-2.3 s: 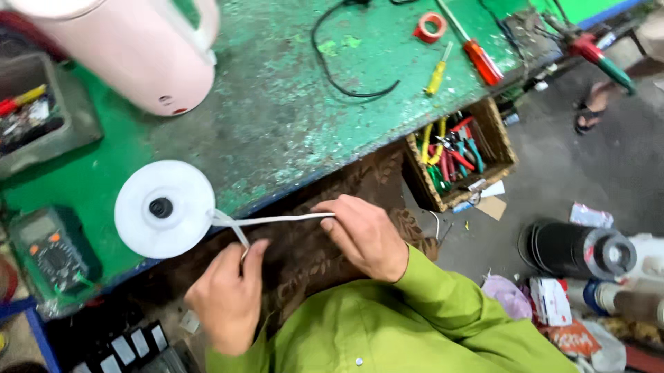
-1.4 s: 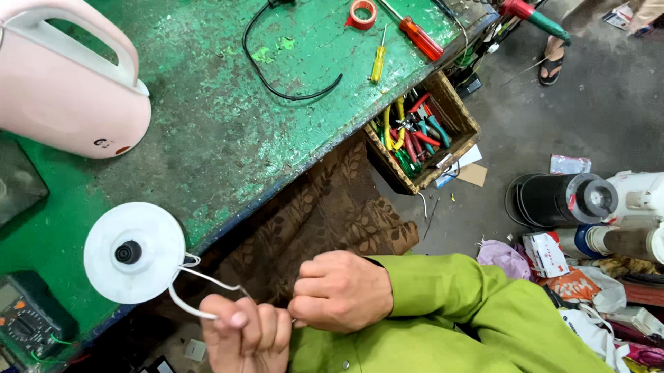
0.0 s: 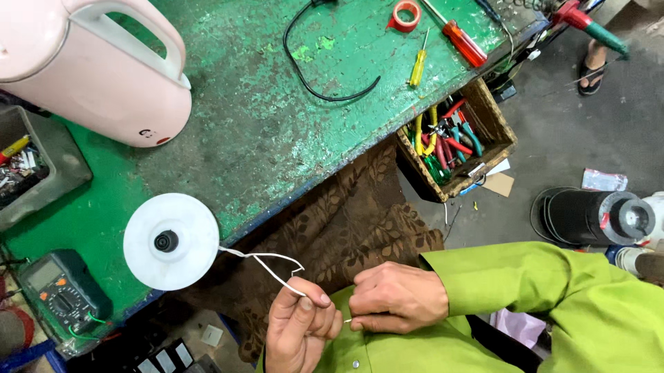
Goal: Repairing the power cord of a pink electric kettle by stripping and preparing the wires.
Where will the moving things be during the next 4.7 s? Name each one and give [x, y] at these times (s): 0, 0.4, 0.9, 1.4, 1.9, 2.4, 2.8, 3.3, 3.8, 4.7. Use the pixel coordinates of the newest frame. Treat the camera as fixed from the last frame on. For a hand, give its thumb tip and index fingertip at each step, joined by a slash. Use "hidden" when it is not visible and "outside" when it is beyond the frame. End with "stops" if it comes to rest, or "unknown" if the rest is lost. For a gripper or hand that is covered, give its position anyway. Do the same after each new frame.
white power cord: [282, 278] [285, 272] [216, 194] [202, 208] [193, 214] [202, 215] [214, 211] [228, 207] [245, 204] [269, 207]
red-handled wire cutters: [453, 111] [453, 111] [437, 135] [418, 162] [398, 192] [316, 245] [323, 244] [340, 236] [341, 220] [404, 117]
small yellow wire sleeve: hidden hidden [271, 249] [226, 280] [223, 276] [235, 280] [253, 273] [249, 261] [271, 272] [238, 163]
left hand: [306, 301]/[323, 306] [300, 289]/[317, 293] [206, 217]/[212, 212] [195, 226]/[201, 219] [202, 226]/[211, 220] [215, 226]/[225, 218] [230, 220]/[240, 212] [244, 215]/[253, 209] [265, 215]/[275, 210] [295, 229]/[306, 212]
right hand: [353, 327]/[375, 313] [357, 316]/[370, 305] [440, 150]/[446, 107] [449, 117]/[458, 115] [385, 194]/[381, 170] [306, 242]/[293, 212] [312, 239]/[308, 224] [328, 230]/[326, 223] [336, 216]/[326, 199] [381, 108]/[378, 90]

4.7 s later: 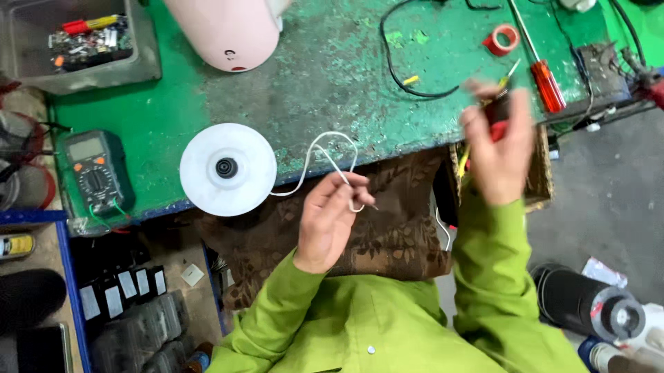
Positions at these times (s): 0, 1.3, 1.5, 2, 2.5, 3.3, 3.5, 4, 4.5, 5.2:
white power cord: [330, 161] [339, 195] [340, 192] [339, 202] [360, 200] [353, 211] [338, 198] [378, 195] [373, 202] [371, 212]
red-handled wire cutters: [498, 120] [388, 195] [383, 210] [373, 204] [388, 191] [388, 229] [396, 231] [445, 236] [418, 220] [425, 223]
left hand: [347, 189]/[361, 179] [322, 191]/[329, 187] [321, 187]/[333, 182] [331, 205]/[334, 196] [357, 206]/[360, 199] [339, 214]/[341, 207] [320, 186]/[315, 198] [352, 201]/[376, 182] [367, 203]/[354, 208] [355, 209]/[361, 205]
right hand: [472, 107]/[480, 87] [365, 203]/[365, 186] [360, 221]/[367, 195] [359, 205]/[358, 194] [378, 187]/[368, 201] [376, 213]/[371, 210] [373, 225]/[372, 228] [415, 231]/[418, 176] [388, 218]/[383, 200] [406, 210]/[396, 198]

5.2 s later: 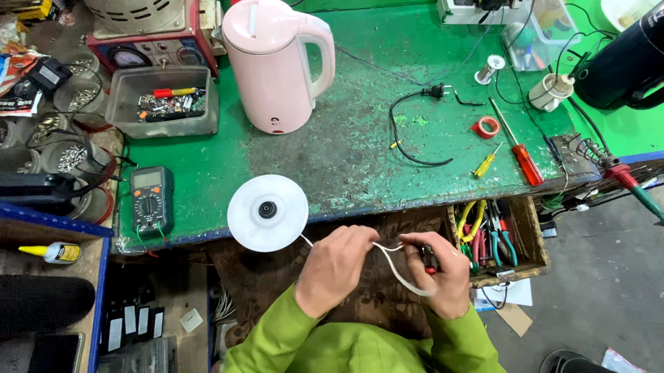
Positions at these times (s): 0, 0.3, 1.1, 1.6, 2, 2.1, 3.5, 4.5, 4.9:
round white kettle base: [268, 212] [268, 212] [268, 212] [268, 212] [268, 212] [268, 212] [268, 212] [276, 276] [268, 270]
white power cord: [382, 248] [380, 248] [359, 226] [367, 244] [363, 261] [364, 255] [375, 260] [339, 251] [325, 238]
red-handled wire cutters: [428, 261] [432, 262] [444, 254] [423, 270] [418, 269] [419, 259] [413, 270] [431, 246] [337, 301]
left hand: [369, 242]/[374, 240] [371, 241]/[374, 242] [359, 222]/[366, 219] [372, 242]/[371, 226] [386, 260]/[380, 263] [379, 252]/[375, 256] [369, 256]/[375, 255] [358, 232]/[368, 242] [315, 194]/[329, 191]
right hand: [412, 249]/[403, 239] [408, 252]/[408, 240] [422, 244]/[434, 213] [402, 258]/[397, 252] [403, 256]/[393, 247] [399, 250]/[395, 231] [409, 263]/[397, 251] [414, 230]/[416, 219] [321, 307]/[322, 302]

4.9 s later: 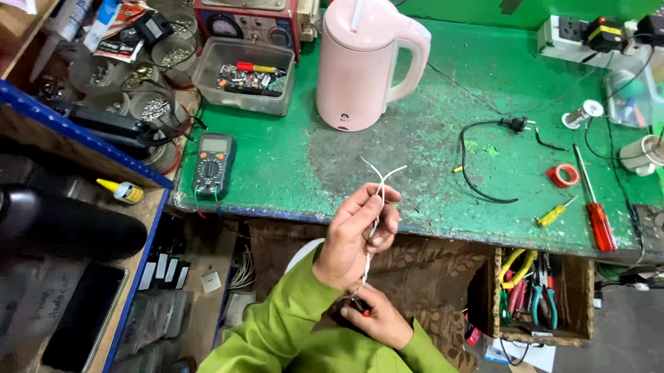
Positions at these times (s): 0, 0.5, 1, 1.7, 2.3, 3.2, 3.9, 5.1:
round white kettle base: [307, 259] [325, 259] [329, 172] [295, 206] [290, 207] [297, 202] stops
white power cord: [370, 243] [399, 293] [390, 268] [374, 250] [362, 254] [365, 244] stops
red-handled wire cutters: [361, 307] [377, 277] [330, 211] [331, 218] [308, 241] [471, 288] [514, 343] [514, 343]
left hand: [381, 199]/[395, 200] [500, 328]/[518, 332] [474, 348]/[488, 338] [436, 297]/[443, 285] [424, 299]/[427, 299] [413, 282]/[408, 282] [401, 276]/[406, 279] [399, 274]/[394, 281]
right hand: [345, 308]/[346, 304] [371, 329]/[369, 328] [354, 195]/[351, 186] [363, 204]/[365, 205] [345, 230]/[349, 206] [396, 277]/[400, 255] [417, 283]/[417, 281] [408, 281]/[406, 278]

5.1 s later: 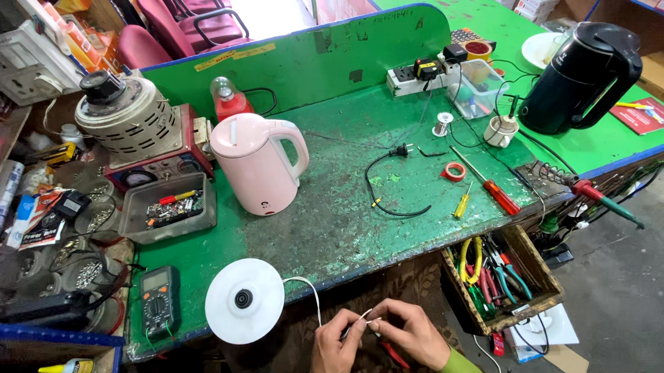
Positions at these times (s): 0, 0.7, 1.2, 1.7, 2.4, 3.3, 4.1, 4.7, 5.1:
round white kettle base: [245, 300] [245, 300] [245, 300] [245, 300] [245, 300] [245, 300] [250, 272] [244, 276] [244, 276]
white power cord: [317, 309] [316, 311] [318, 313] [316, 314] [309, 313] [298, 332] [281, 337] [283, 333] [298, 309]
red-handled wire cutters: [390, 350] [390, 350] [390, 350] [390, 350] [390, 350] [390, 350] [390, 350] [387, 305] [378, 319]
left hand: [362, 321]/[362, 330] [355, 326]/[359, 306] [361, 338]/[365, 335] [352, 327]/[356, 328] [328, 341]/[333, 343] [250, 342]/[252, 338] [225, 330]/[227, 322] [247, 325]/[252, 316] [312, 328]/[309, 320]
right hand: [371, 323]/[370, 322] [368, 333]/[369, 330] [365, 330]/[369, 325] [367, 330]/[369, 329] [399, 306]/[392, 261] [353, 337]/[343, 342] [387, 364]/[383, 317] [394, 325]/[387, 311] [382, 316]/[377, 299]

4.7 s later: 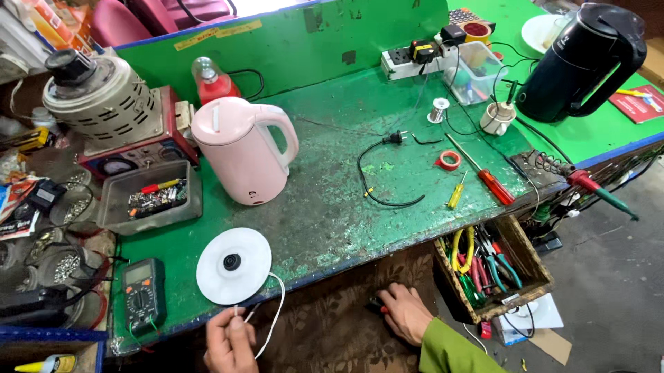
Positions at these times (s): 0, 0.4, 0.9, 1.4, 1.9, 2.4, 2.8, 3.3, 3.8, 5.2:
white power cord: [273, 326] [288, 302] [286, 298] [291, 311] [286, 284] [294, 287] [295, 286] [296, 288] [296, 292] [298, 300]
red-handled wire cutters: [380, 308] [375, 329] outside outside outside [212, 323] [217, 299] [233, 291] [255, 284] [307, 339]
left hand: [235, 320]/[241, 310] [303, 322]/[299, 314] [306, 317]/[310, 309] [321, 322]/[323, 313] [314, 297]/[319, 288] [328, 290]/[337, 282] [330, 289]/[338, 285] [333, 290]/[340, 288] [335, 294]/[342, 289] [343, 303]/[343, 304]
right hand: [386, 314]/[380, 300] [375, 307]/[370, 290] [362, 315]/[354, 292] [372, 318]/[363, 294] [359, 317]/[352, 290] [346, 305]/[339, 279] [345, 300]/[337, 274] [348, 300]/[342, 284] [354, 297]/[350, 288] [360, 313]/[350, 300]

